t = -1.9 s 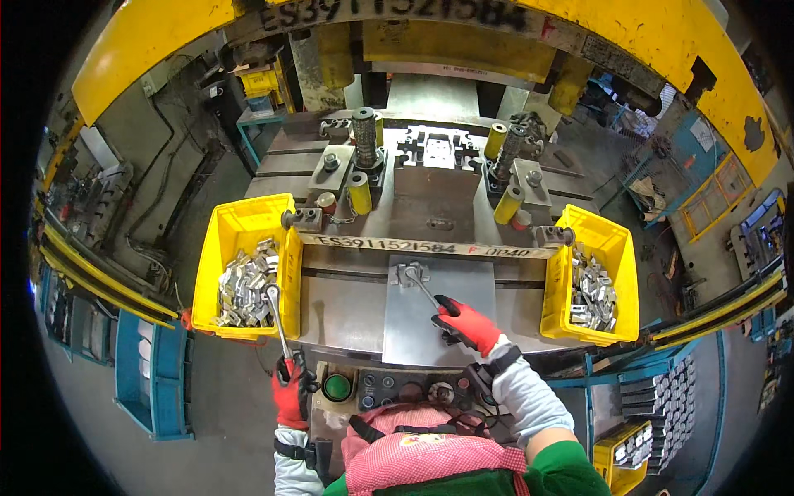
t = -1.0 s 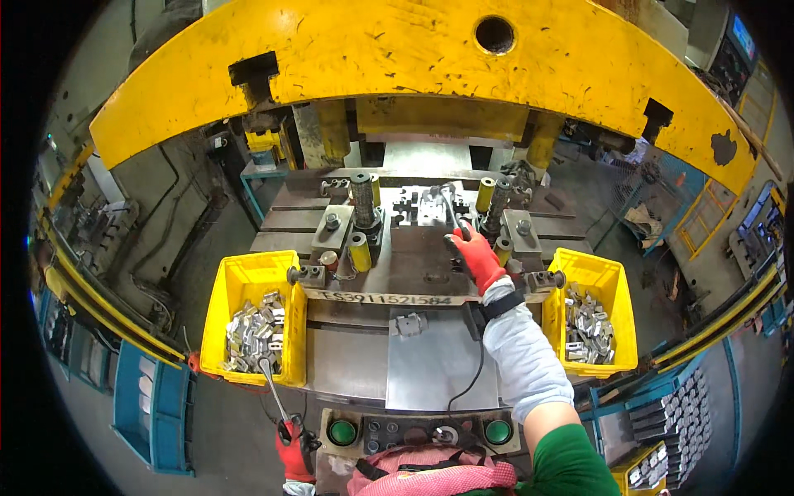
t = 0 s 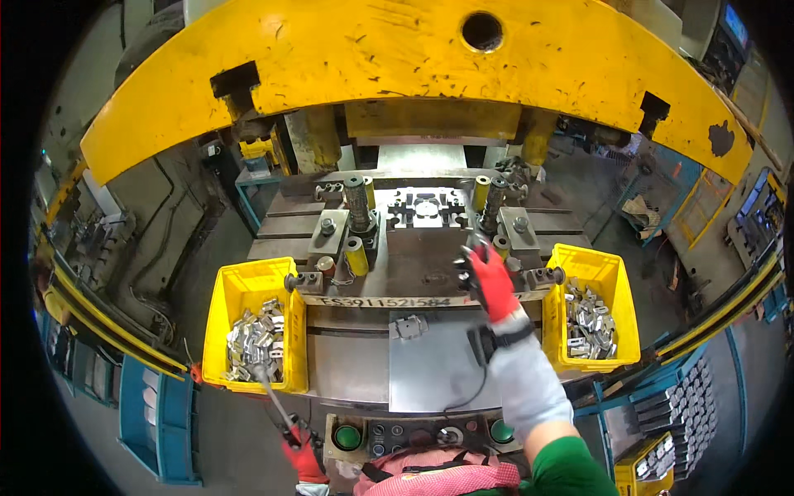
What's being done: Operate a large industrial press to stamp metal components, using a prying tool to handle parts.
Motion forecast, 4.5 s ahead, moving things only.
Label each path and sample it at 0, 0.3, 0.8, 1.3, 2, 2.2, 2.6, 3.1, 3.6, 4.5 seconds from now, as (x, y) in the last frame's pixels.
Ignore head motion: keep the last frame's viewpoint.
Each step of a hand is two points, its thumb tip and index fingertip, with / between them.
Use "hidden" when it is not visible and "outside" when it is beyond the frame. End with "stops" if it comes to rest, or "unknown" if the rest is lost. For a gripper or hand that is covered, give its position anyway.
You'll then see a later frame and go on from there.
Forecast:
silver wrench-like magnetic tool: (275, 403) (295, 438) (317, 417) (318, 417) (322, 421) (268, 438) (357, 256) (393, 216) (270, 379) (290, 372)
silver wrench-like magnetic tool: (475, 228) (621, 382) (526, 413) (529, 414) (540, 413) (602, 402) (484, 245) (481, 225) (547, 343) (454, 223)
flat notched metal blank: (411, 327) (411, 327) (411, 327) (411, 327) (411, 327) (411, 327) (411, 327) (411, 327) (411, 327) (438, 196)
left hand: (304, 429)/(294, 422) (314, 445)/(312, 447) (343, 433)/(319, 430) (340, 431)/(322, 428) (331, 437)/(325, 439) (286, 442)/(289, 446) (359, 291)/(353, 283) (400, 260)/(395, 255) (281, 401)/(284, 402) (312, 410)/(305, 402)
right hand: (466, 254)/(471, 247) (595, 391)/(610, 389) (509, 428)/(527, 424) (508, 428)/(528, 425) (525, 423)/(531, 420) (580, 411)/(587, 412) (484, 283)/(491, 260) (479, 264)/(494, 239) (538, 381)/(553, 362) (450, 253)/(458, 238)

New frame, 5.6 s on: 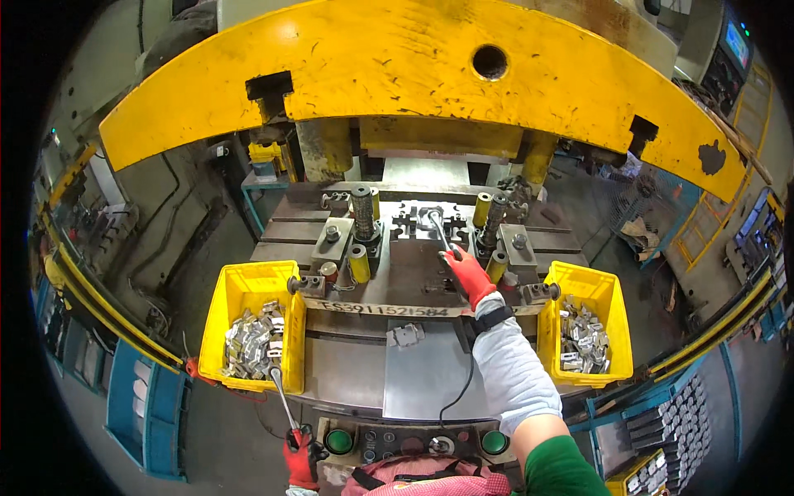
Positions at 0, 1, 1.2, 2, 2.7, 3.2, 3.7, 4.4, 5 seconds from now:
silver wrench-like magnetic tool: (285, 405) (278, 436) (306, 430) (309, 420) (307, 424) (230, 336) (405, 233) (252, 341) (421, 235)
silver wrench-like magnetic tool: (443, 236) (605, 385) (554, 429) (522, 426) (516, 424) (583, 327) (432, 233) (591, 358) (548, 347)
left hand: (307, 434)/(303, 429) (301, 444)/(299, 446) (333, 454)/(319, 441) (337, 439)/(309, 430) (324, 436)/(315, 437) (258, 375)/(240, 361) (413, 255)/(410, 258) (266, 372)/(262, 367) (424, 255)/(417, 264)
right hand: (443, 253)/(447, 253) (574, 402)/(595, 398) (537, 437)/(545, 438) (499, 441)/(522, 434) (501, 438)/(516, 432) (557, 364)/(582, 348) (440, 258)/(452, 241) (577, 378)/(592, 368) (534, 382)/(553, 361)

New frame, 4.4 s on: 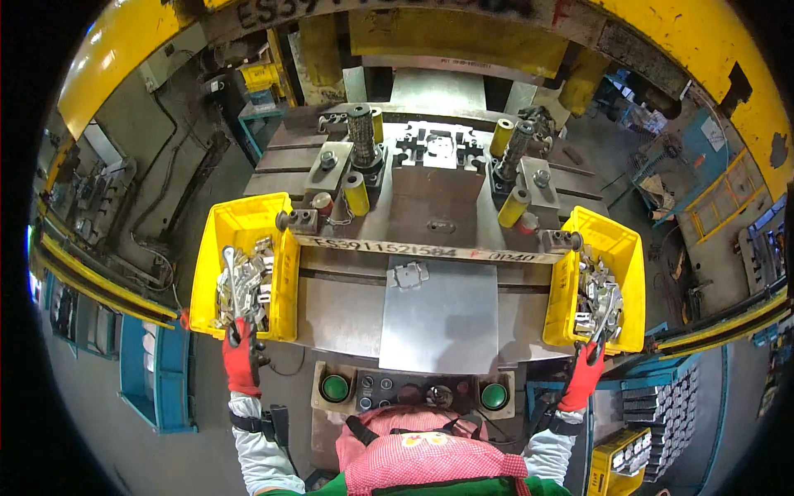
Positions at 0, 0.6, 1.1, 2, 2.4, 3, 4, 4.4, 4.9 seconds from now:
silver wrench-like magnetic tool: (234, 293) (425, 163) (259, 282) (260, 308) (250, 340) (258, 336) (306, 365) stops
silver wrench-like magnetic tool: (603, 322) (561, 306) (488, 310) (479, 179) (458, 155) (457, 163) (520, 379) stops
flat notched metal blank: (409, 275) (409, 275) (409, 275) (462, 144) (440, 135) (439, 147) stops
left hand: (250, 326)/(247, 320) (427, 186)/(419, 196) (261, 312)/(283, 318) (275, 347)/(289, 336) (269, 373)/(279, 361) (274, 371)/(284, 359) (334, 383)/(309, 379) (333, 383)/(302, 381) (330, 378)/(304, 373)
right hand: (585, 343)/(602, 333) (542, 344)/(564, 322) (490, 350)/(499, 323) (474, 216)/(483, 195) (454, 180)/(464, 168) (451, 183)/(459, 179) (500, 393)/(519, 390) stops

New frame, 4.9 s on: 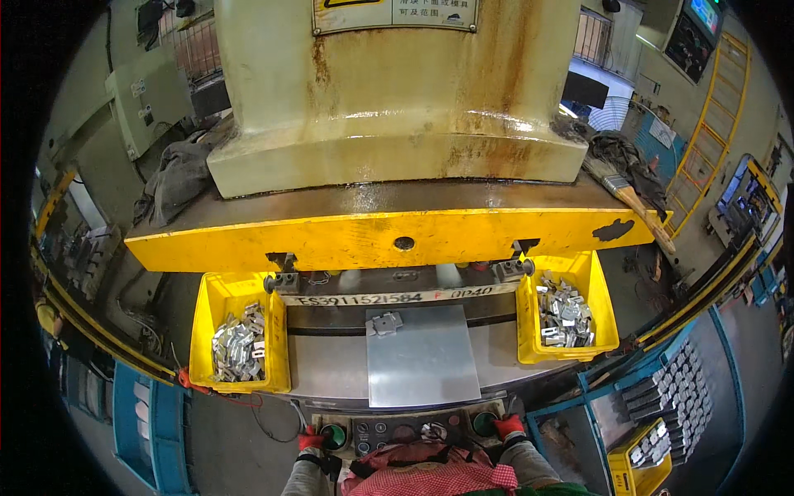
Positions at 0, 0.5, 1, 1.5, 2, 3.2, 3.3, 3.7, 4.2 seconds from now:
silver wrench-like magnetic tool: (301, 417) (255, 442) (350, 230) (329, 225) (260, 369) (271, 380) (269, 383) (274, 379) (269, 314)
silver wrench-like magnetic tool: (510, 404) (586, 396) (440, 238) (488, 239) (487, 339) (425, 210) (422, 209) (415, 213) (379, 348)
flat notched metal blank: (386, 324) (386, 324) (386, 324) (386, 324) (386, 324) (395, 204) (398, 206) (399, 191) (352, 340)
left hand: (328, 431)/(302, 429) (269, 448)/(272, 452) (349, 264)/(347, 266) (336, 265)/(331, 259) (275, 405)/(271, 396) (287, 416)/(280, 407) (287, 417)/(281, 409) (294, 417)/(285, 408) (308, 367)/(304, 356)
right hand: (492, 422)/(510, 417) (559, 406)/(573, 409) (442, 273)/(452, 246) (475, 266)/(491, 244) (491, 372)/(502, 353) (438, 221)/(439, 224) (438, 214)/(437, 221) (419, 238)/(425, 228) (422, 369)/(403, 341)

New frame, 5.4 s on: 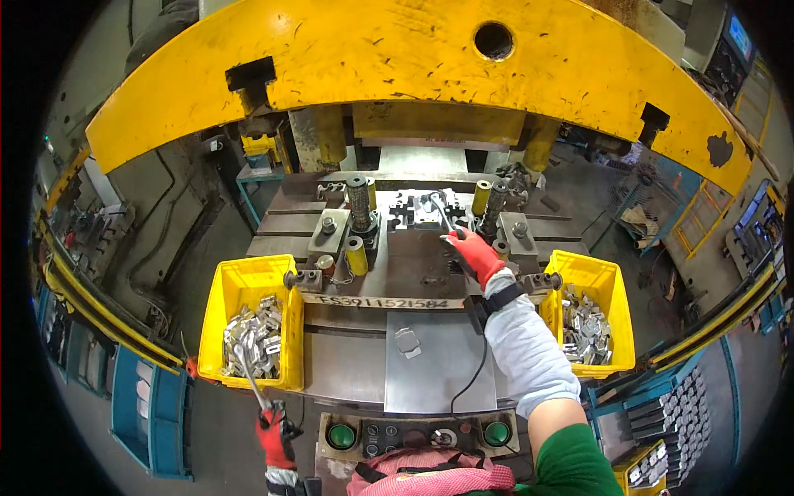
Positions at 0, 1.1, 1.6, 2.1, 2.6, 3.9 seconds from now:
silver wrench-like magnetic tool: (253, 382) (262, 389) (254, 388) (300, 429) (314, 418) (259, 438)
silver wrench-like magnetic tool: (445, 218) (419, 232) (457, 228) (581, 412) (523, 415) (594, 415)
left hand: (275, 409)/(276, 407) (285, 413)/(285, 412) (280, 413)/(278, 414) (314, 436)/(316, 443) (337, 433)/(312, 431) (277, 448)/(272, 448)
right hand: (445, 236)/(446, 237) (406, 253)/(421, 252) (457, 251)/(454, 246) (561, 422)/(568, 421) (500, 432)/(518, 426) (569, 420)/(574, 422)

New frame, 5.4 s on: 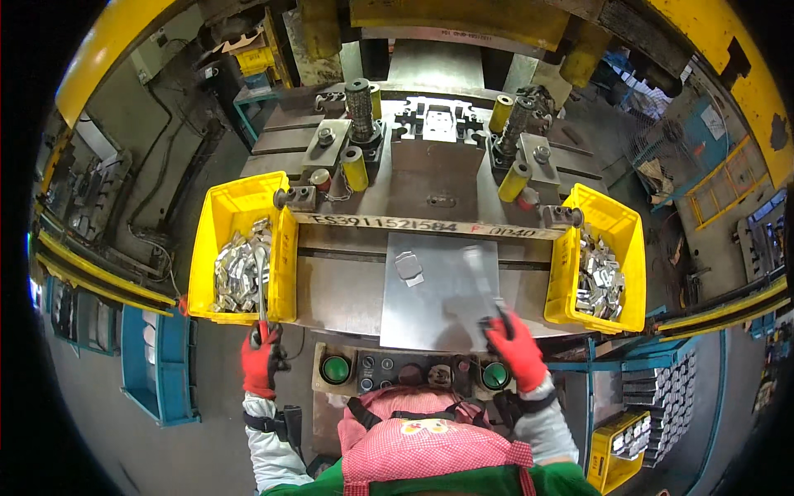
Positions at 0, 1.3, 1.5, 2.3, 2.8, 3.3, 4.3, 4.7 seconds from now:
silver wrench-like magnetic tool: (262, 296) (326, 298) (329, 301) (304, 319) (302, 319) (305, 331) (307, 348) (304, 350)
silver wrench-like magnetic tool: (486, 290) (427, 307) (425, 296) (466, 135) (459, 121) (450, 138) (531, 360) (518, 356)
flat notched metal blank: (409, 268) (415, 271) (419, 269) (444, 119) (440, 117) (443, 119) (435, 124) (435, 124)
left hand: (274, 332)/(269, 328) (337, 348)/(325, 331) (338, 350)/(324, 334) (315, 360)/(299, 348) (319, 363)/(301, 349) (321, 372)/(302, 358) (333, 373)/(316, 364) (338, 364)/(311, 359)
right hand: (494, 332)/(504, 310) (438, 339)/(443, 314) (420, 326)/(431, 306) (475, 160)/(476, 151) (455, 154)/(467, 148) (445, 160)/(453, 160) (521, 374)/(533, 372) (499, 374)/(518, 372)

